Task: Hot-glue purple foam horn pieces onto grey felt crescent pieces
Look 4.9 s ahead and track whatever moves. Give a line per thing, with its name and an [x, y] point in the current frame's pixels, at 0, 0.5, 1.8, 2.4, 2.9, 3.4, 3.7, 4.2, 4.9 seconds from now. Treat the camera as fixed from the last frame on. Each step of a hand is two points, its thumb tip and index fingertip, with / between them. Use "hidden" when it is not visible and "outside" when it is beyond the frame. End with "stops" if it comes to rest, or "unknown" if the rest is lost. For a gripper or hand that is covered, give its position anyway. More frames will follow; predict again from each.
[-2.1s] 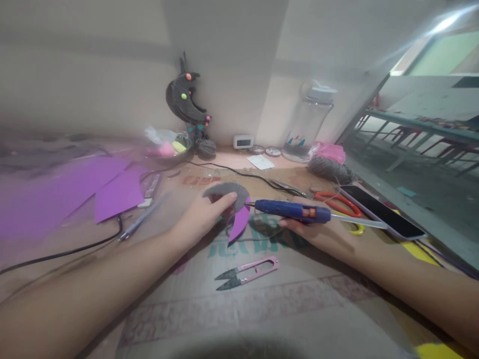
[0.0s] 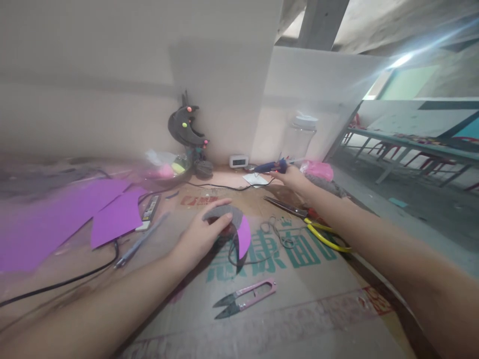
grey yarn strand: [278, 229] [278, 229] [259, 219] [266, 221] [259, 230] [257, 227] [257, 226] [256, 234] [265, 227]
left hand: [236, 214]/[232, 201] [229, 211]/[222, 210] [232, 220]/[235, 208] [233, 221]/[236, 208] [234, 222]/[238, 209] [235, 221]/[237, 208] [234, 221]/[237, 209] [238, 228]/[242, 215] [240, 227]/[242, 215]
right hand: [270, 173]/[271, 172] [280, 175]/[282, 168] [266, 211]/[261, 207] [278, 199]/[275, 191] [258, 224]/[254, 197] [254, 228]/[250, 217] [255, 228]/[253, 223] [255, 234]/[257, 235] [269, 208]/[261, 198]

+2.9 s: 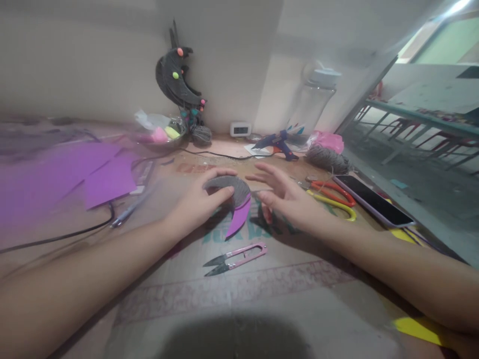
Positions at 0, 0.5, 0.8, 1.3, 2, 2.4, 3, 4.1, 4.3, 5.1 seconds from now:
left hand: [233, 188]/[237, 176] [233, 187]/[236, 175] [233, 188]/[237, 176] [236, 194]/[241, 183] [238, 194]/[242, 183] [237, 194]/[242, 182] [240, 196]/[243, 183] [239, 183]/[229, 200] [240, 185]/[229, 201] [243, 190]/[230, 208]
right hand: [258, 191]/[255, 164] [254, 196]/[250, 186] [255, 196]/[253, 192] [254, 203]/[256, 204] [271, 176]/[263, 167] [250, 209]/[245, 195] [251, 208]/[250, 212] [255, 194]/[252, 174] [248, 202]/[247, 194] [252, 198]/[252, 204]

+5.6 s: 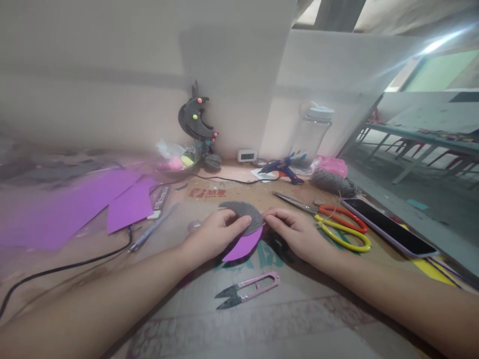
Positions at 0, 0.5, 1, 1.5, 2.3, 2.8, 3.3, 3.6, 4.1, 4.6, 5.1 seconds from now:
left hand: [253, 216]/[241, 233] [247, 207]/[238, 224] [246, 206]/[238, 222] [249, 209]/[240, 226] [249, 210]/[241, 227] [253, 216]/[241, 232] [255, 222]/[246, 232] [254, 222]/[244, 232] [252, 214]/[237, 228] [252, 216]/[237, 231] [246, 208]/[237, 223]
right hand: [265, 215]/[259, 223] [281, 208]/[273, 212] [267, 227]/[263, 235] [260, 223]/[260, 235] [260, 224]/[256, 214] [257, 230]/[255, 226] [259, 225]/[265, 233] [261, 223]/[262, 226] [262, 222]/[260, 228] [263, 218]/[264, 226] [280, 202]/[273, 201]

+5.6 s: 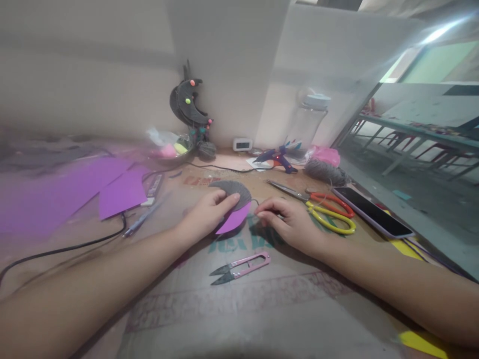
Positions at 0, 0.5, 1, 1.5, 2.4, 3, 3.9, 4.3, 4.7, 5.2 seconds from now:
grey and purple crescent piece: [241, 198] [242, 199] [242, 199] [246, 199] [249, 205] [249, 206] [245, 203] [244, 200] [249, 207] [250, 209]
left hand: [241, 195]/[230, 210] [242, 196]/[231, 211] [242, 196]/[230, 212] [244, 198]/[236, 211] [245, 201]/[244, 210] [246, 203]/[243, 215] [240, 195]/[235, 210] [239, 193]/[233, 212] [246, 202]/[240, 215] [247, 206]/[242, 216]
right hand: [260, 213]/[257, 217] [260, 210]/[263, 223] [259, 216]/[259, 219] [249, 213]/[251, 223] [246, 216]/[253, 225] [251, 212]/[259, 222] [264, 197]/[264, 208] [265, 211]/[263, 208] [260, 205]/[253, 195] [256, 207]/[254, 211]

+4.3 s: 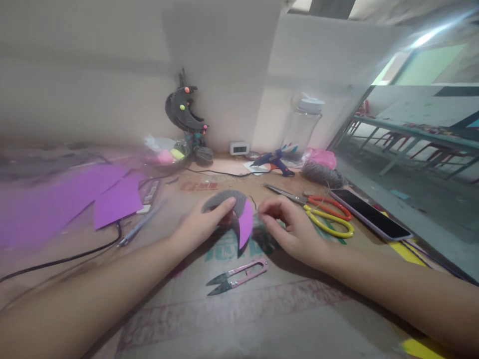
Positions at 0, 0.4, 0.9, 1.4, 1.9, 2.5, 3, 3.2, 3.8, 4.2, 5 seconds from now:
grey and purple crescent piece: [240, 205] [246, 212] [246, 214] [246, 211] [243, 207] [242, 207] [243, 208] [242, 208] [243, 204] [243, 204] [246, 209]
grey yarn strand: [255, 203] [257, 206] [255, 209] [259, 208] [257, 205] [257, 204] [257, 205] [257, 205] [256, 202] [255, 201] [270, 208]
left hand: [235, 198]/[229, 217] [242, 208]/[237, 220] [244, 211]/[239, 222] [242, 206]/[234, 222] [238, 200]/[232, 218] [239, 202]/[232, 218] [239, 204]/[232, 221] [240, 203]/[232, 221] [238, 200]/[230, 217] [239, 200]/[232, 217] [239, 203]/[236, 225]
right hand: [262, 216]/[259, 213] [256, 210]/[249, 200] [253, 212]/[251, 216] [267, 195]/[257, 194] [263, 203]/[262, 212] [264, 212]/[263, 212] [265, 213]/[265, 215] [265, 212]/[265, 214] [260, 209]/[262, 223] [257, 208]/[258, 224] [261, 216]/[262, 221]

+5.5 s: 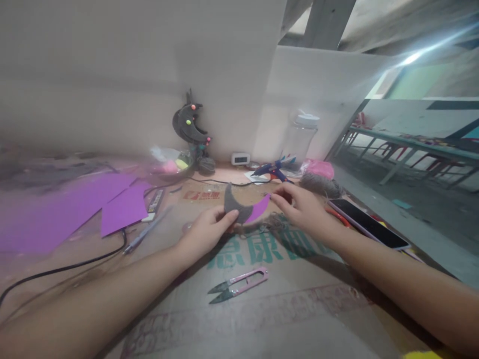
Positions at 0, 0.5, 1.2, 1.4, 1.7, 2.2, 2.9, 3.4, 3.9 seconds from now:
blue hot glue gun: [271, 169] [271, 169] [282, 165] [296, 167] [289, 211] [281, 228] [277, 229] [278, 228] [282, 228]
left hand: [239, 212]/[234, 227] [239, 211]/[235, 219] [238, 208]/[234, 218] [236, 207]/[233, 215] stops
right hand: [272, 198]/[273, 202] [286, 182]/[287, 175] [277, 174]/[280, 174] [285, 177]/[284, 180] [281, 221]/[284, 221] [274, 237]/[281, 236] stops

